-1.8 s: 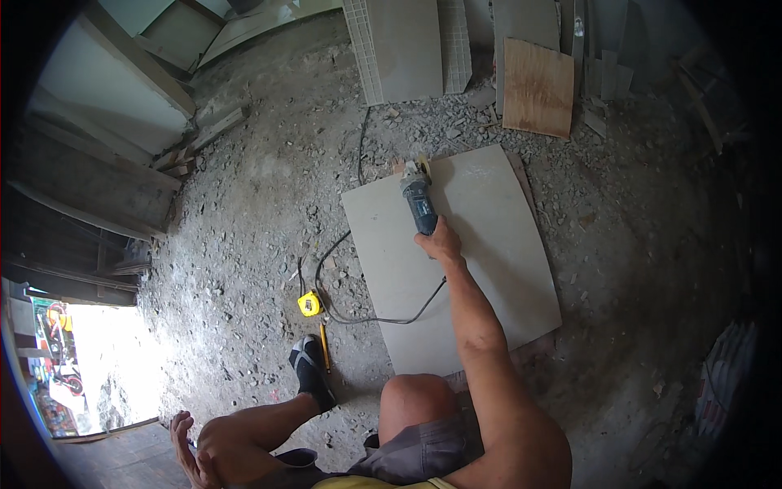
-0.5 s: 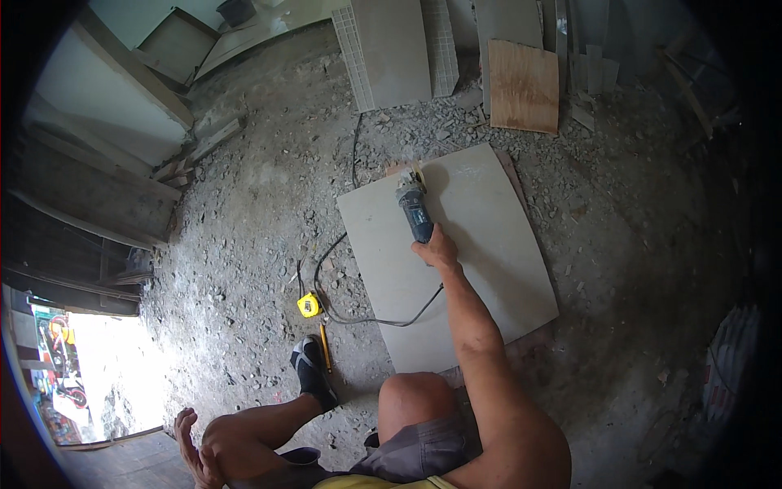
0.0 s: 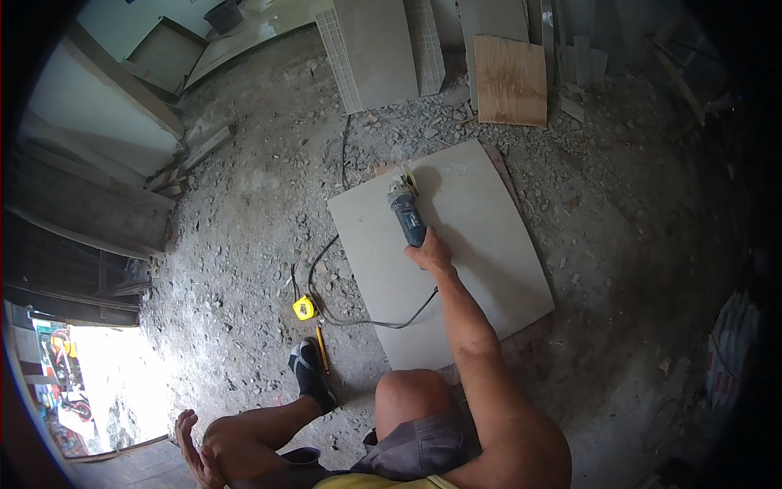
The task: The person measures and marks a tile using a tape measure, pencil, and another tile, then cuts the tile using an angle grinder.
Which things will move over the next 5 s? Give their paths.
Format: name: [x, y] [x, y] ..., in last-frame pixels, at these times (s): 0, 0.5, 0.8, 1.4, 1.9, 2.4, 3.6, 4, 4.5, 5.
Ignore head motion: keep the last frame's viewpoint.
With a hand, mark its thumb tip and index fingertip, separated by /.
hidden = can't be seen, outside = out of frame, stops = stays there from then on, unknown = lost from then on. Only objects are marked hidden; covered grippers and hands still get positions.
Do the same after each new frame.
blue corded angle grinder: [407, 211] [408, 216] [407, 216] [410, 220] [412, 228] [412, 228] [407, 215] [411, 228] [416, 237] [422, 250]
right hand: [409, 249]/[430, 231] [410, 252]/[430, 235] [411, 252]/[430, 236] [412, 257]/[432, 241] [416, 265]/[435, 248] [416, 267]/[435, 249] [409, 252]/[428, 232] [416, 265]/[436, 245] [421, 278]/[441, 256] [427, 291]/[446, 270]

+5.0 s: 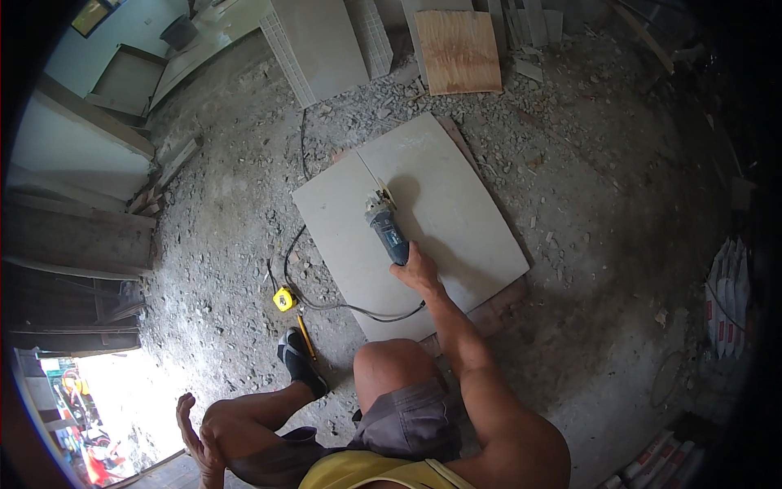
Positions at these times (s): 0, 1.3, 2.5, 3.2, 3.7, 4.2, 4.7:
blue corded angle grinder: [385, 227] [384, 226] [395, 242] [382, 222] [376, 213] [383, 223] [401, 252]
right hand: [395, 266]/[413, 243] [395, 265]/[412, 241] [405, 281]/[422, 258] [391, 260]/[409, 237] [386, 252]/[402, 231] [393, 263]/[410, 240] [410, 291]/[428, 267]

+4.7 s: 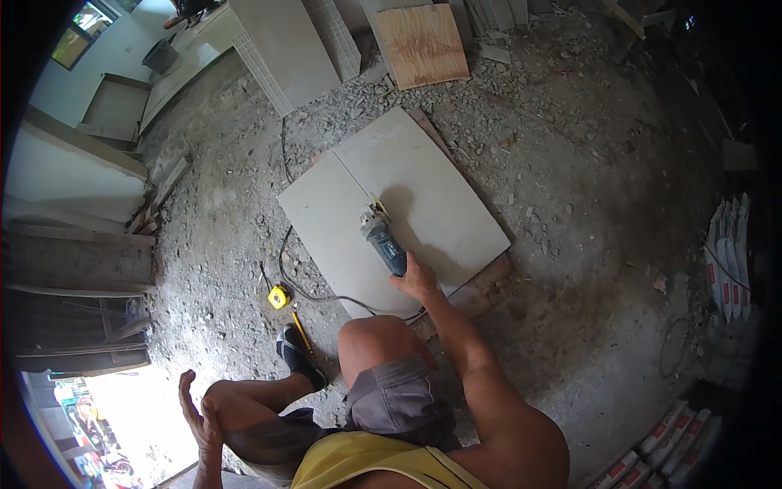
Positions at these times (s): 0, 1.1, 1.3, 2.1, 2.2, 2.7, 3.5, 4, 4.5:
blue corded angle grinder: [382, 241] [398, 264] [400, 267] [405, 275] [409, 277] [415, 289] [425, 301] [430, 307] [432, 311]
left hand: [205, 400]/[190, 375] [209, 383]/[192, 354] unknown
right hand: [394, 277]/[410, 253] [410, 301]/[426, 275] [411, 304]/[428, 280] [419, 315]/[433, 294] [420, 318]/[435, 297] [428, 329]/[442, 307] [437, 341]/[453, 322] [443, 348]/[459, 326] [445, 352]/[462, 328]

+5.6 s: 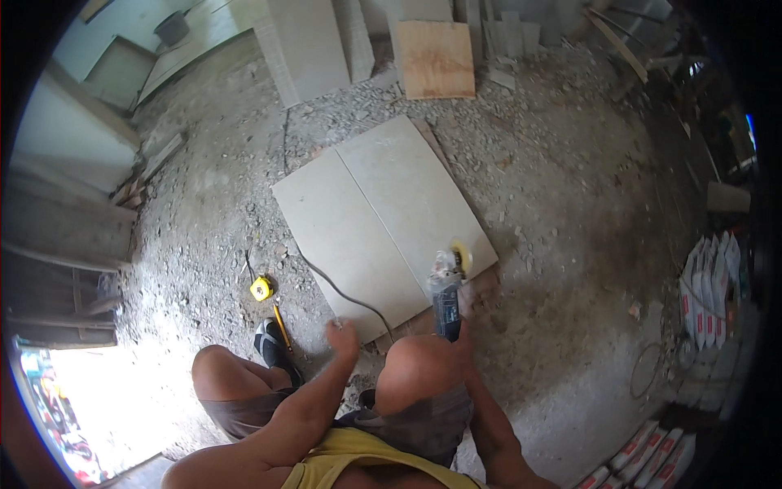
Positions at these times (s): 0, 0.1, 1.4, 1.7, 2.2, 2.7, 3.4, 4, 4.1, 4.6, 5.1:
blue corded angle grinder: [446, 295] [454, 282] [483, 253] [471, 219] [392, 190] [394, 192] [396, 193] [394, 203] [394, 203] [394, 205] [393, 212]
large beige square tile: [382, 224] [380, 224] [374, 245] [412, 216] stops
left hand: [353, 316]/[339, 316] [345, 315]/[333, 314] [305, 306]/[293, 301] [322, 259]/[313, 255] [393, 197]/[387, 203] [398, 202]/[393, 200] [399, 202]/[393, 202] [397, 214]/[391, 213] [397, 215]/[391, 214] [397, 217]/[389, 217] [396, 224]/[389, 223]
right hand: [434, 337]/[456, 315] [438, 324]/[459, 303] [449, 295]/[469, 280] [443, 266]/[465, 251] [376, 227]/[400, 222] [378, 225]/[399, 220] [379, 225]/[400, 222] [376, 237]/[398, 234] [376, 238]/[398, 235] [376, 241]/[398, 237] [374, 248]/[397, 244]

